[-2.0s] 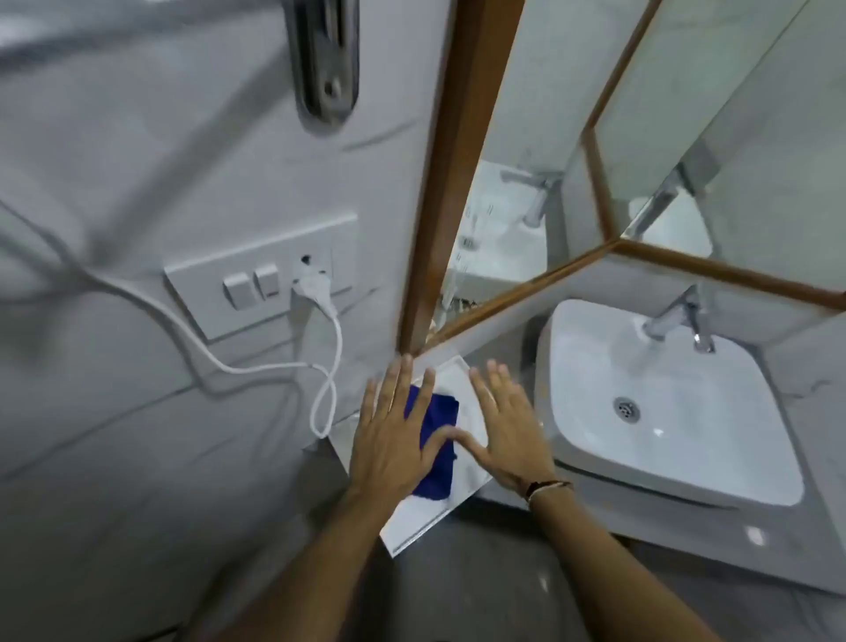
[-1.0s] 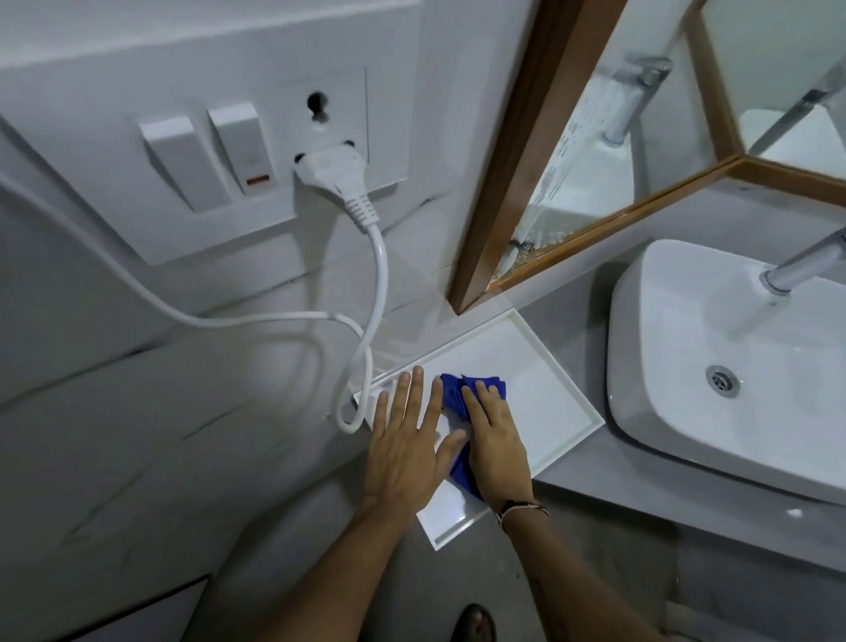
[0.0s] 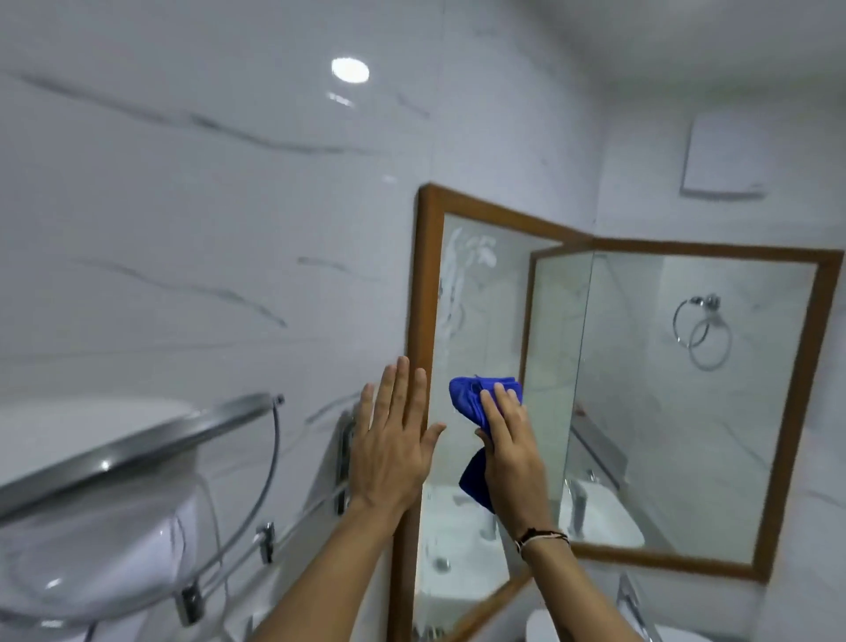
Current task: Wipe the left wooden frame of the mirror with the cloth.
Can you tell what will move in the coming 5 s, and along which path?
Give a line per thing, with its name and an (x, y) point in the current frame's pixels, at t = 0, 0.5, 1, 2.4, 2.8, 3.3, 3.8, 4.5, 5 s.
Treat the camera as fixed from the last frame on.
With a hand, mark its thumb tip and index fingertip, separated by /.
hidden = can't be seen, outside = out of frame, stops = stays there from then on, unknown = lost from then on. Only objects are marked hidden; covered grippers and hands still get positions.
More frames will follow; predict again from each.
blue cloth: (478, 418) (494, 295) (492, 268) (451, 252) (446, 312) (444, 344) (444, 348) (449, 292) (484, 269)
left hand: (437, 417)/(408, 370) (437, 275)/(416, 225) (434, 268)/(419, 217) (424, 267)/(413, 222) (424, 266)/(414, 222) (423, 264)/(412, 220) (423, 270)/(413, 224) stops
right hand: (483, 443)/(488, 395) (496, 301)/(509, 264) (502, 253)/(522, 238) (443, 256)/(454, 228) (435, 324)/(447, 289) (434, 336)/(445, 301) (434, 357)/(446, 320) (440, 292)/(451, 260) (498, 240)/(513, 228)

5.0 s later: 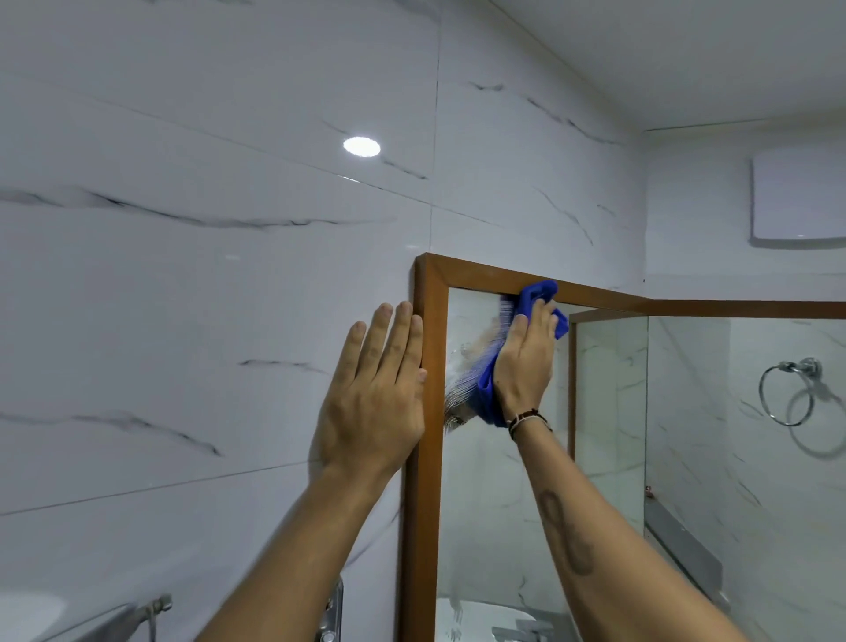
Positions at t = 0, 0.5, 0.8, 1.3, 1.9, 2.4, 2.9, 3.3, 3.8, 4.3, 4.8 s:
blue cloth: (506, 355) (455, 423) (453, 408) (450, 539) (454, 331) (447, 478) outside (454, 590) (452, 582) (455, 483) (451, 595)
left hand: (419, 368)/(404, 311) (419, 367)/(407, 309) (421, 369)/(410, 312) (419, 370)/(409, 313) (420, 371)/(406, 318) (415, 436)/(400, 384) (417, 535)/(400, 487) (417, 613)/(396, 566) (416, 619)/(396, 572) stops
right hand: (522, 316)/(542, 300) (449, 449)/(464, 401) (448, 412)/(462, 364) (438, 559)/(456, 504) (451, 343)/(464, 309) (439, 483)/(457, 435) outside/(456, 603) (448, 623)/(464, 566) (443, 601)/(460, 548) (457, 487)/(461, 442) (443, 607)/(448, 553)

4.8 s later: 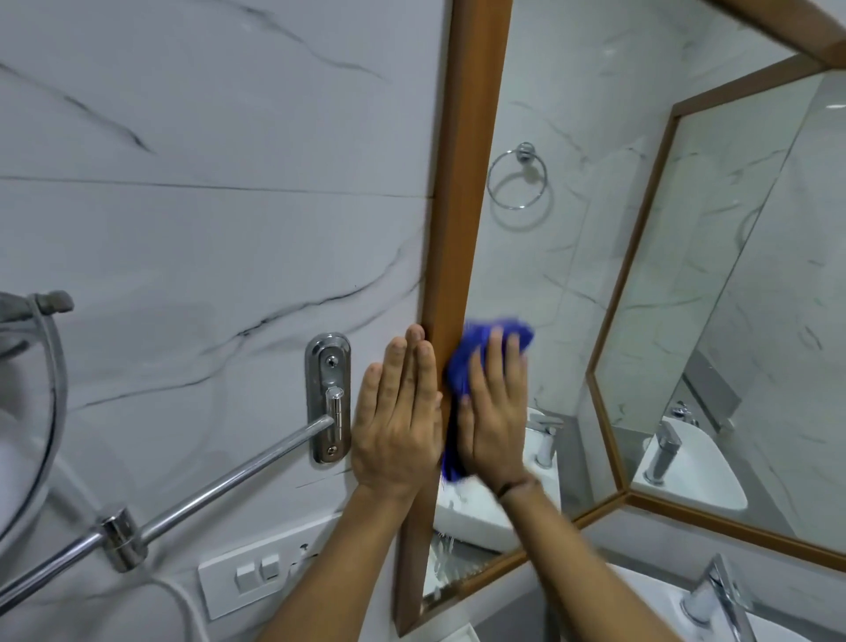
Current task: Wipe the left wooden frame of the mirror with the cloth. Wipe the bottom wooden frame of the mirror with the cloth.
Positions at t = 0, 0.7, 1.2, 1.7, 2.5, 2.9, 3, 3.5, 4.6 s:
blue cloth: (473, 373) (466, 417) (465, 419) (446, 526) (506, 554) (500, 560) (487, 562) (490, 556) (452, 574)
left hand: (430, 391)/(413, 346) (431, 391)/(413, 345) (430, 393)/(411, 350) (425, 508)/(403, 466) (419, 588)/(396, 542) (406, 588)/(390, 546) (410, 589)/(393, 545) (421, 568)/(397, 529) (410, 570)/(397, 534)
right hand: (463, 384)/(475, 334) (456, 404)/(472, 356) (453, 429)/(472, 384) (432, 551)/(449, 508) (521, 550)/(522, 538) (518, 544)/(534, 542) (508, 549)/(526, 545) (504, 547)/(524, 542) (433, 586)/(471, 568)

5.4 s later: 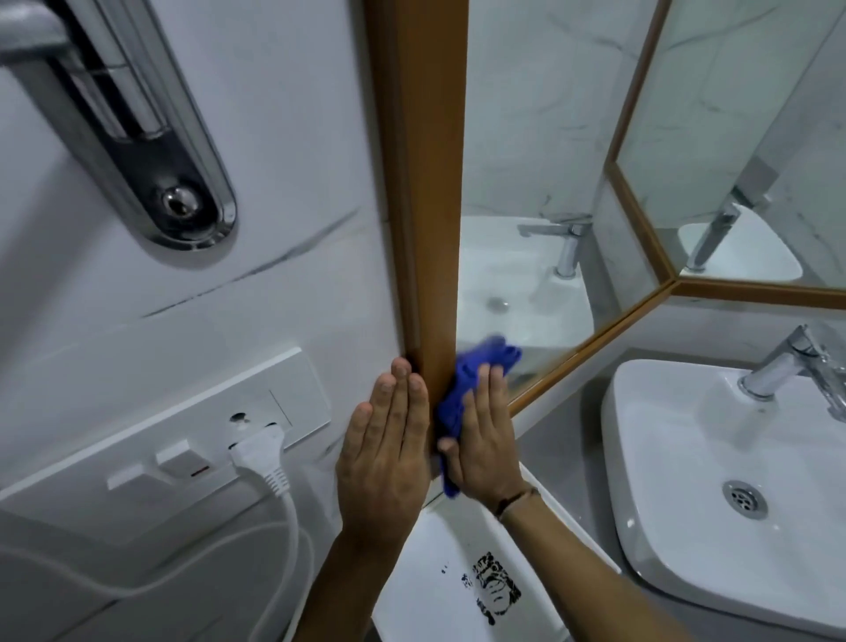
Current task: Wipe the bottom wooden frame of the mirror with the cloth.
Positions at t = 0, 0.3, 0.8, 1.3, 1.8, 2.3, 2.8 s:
blue cloth: (469, 392) (471, 323) (558, 359) (477, 402) (460, 384) (473, 473) (477, 546)
left hand: (412, 415)/(398, 376) (411, 414)/(400, 376) (412, 421)/(408, 381) (418, 427)/(402, 384) (401, 438)/(407, 390) (429, 517)/(408, 457) unknown
right hand: (439, 426)/(465, 370) (442, 382)/(475, 316) (590, 331)/(602, 325) (459, 423)/(497, 385) (456, 408)/(474, 362) (502, 551)/(480, 481) (461, 568)/(477, 519)

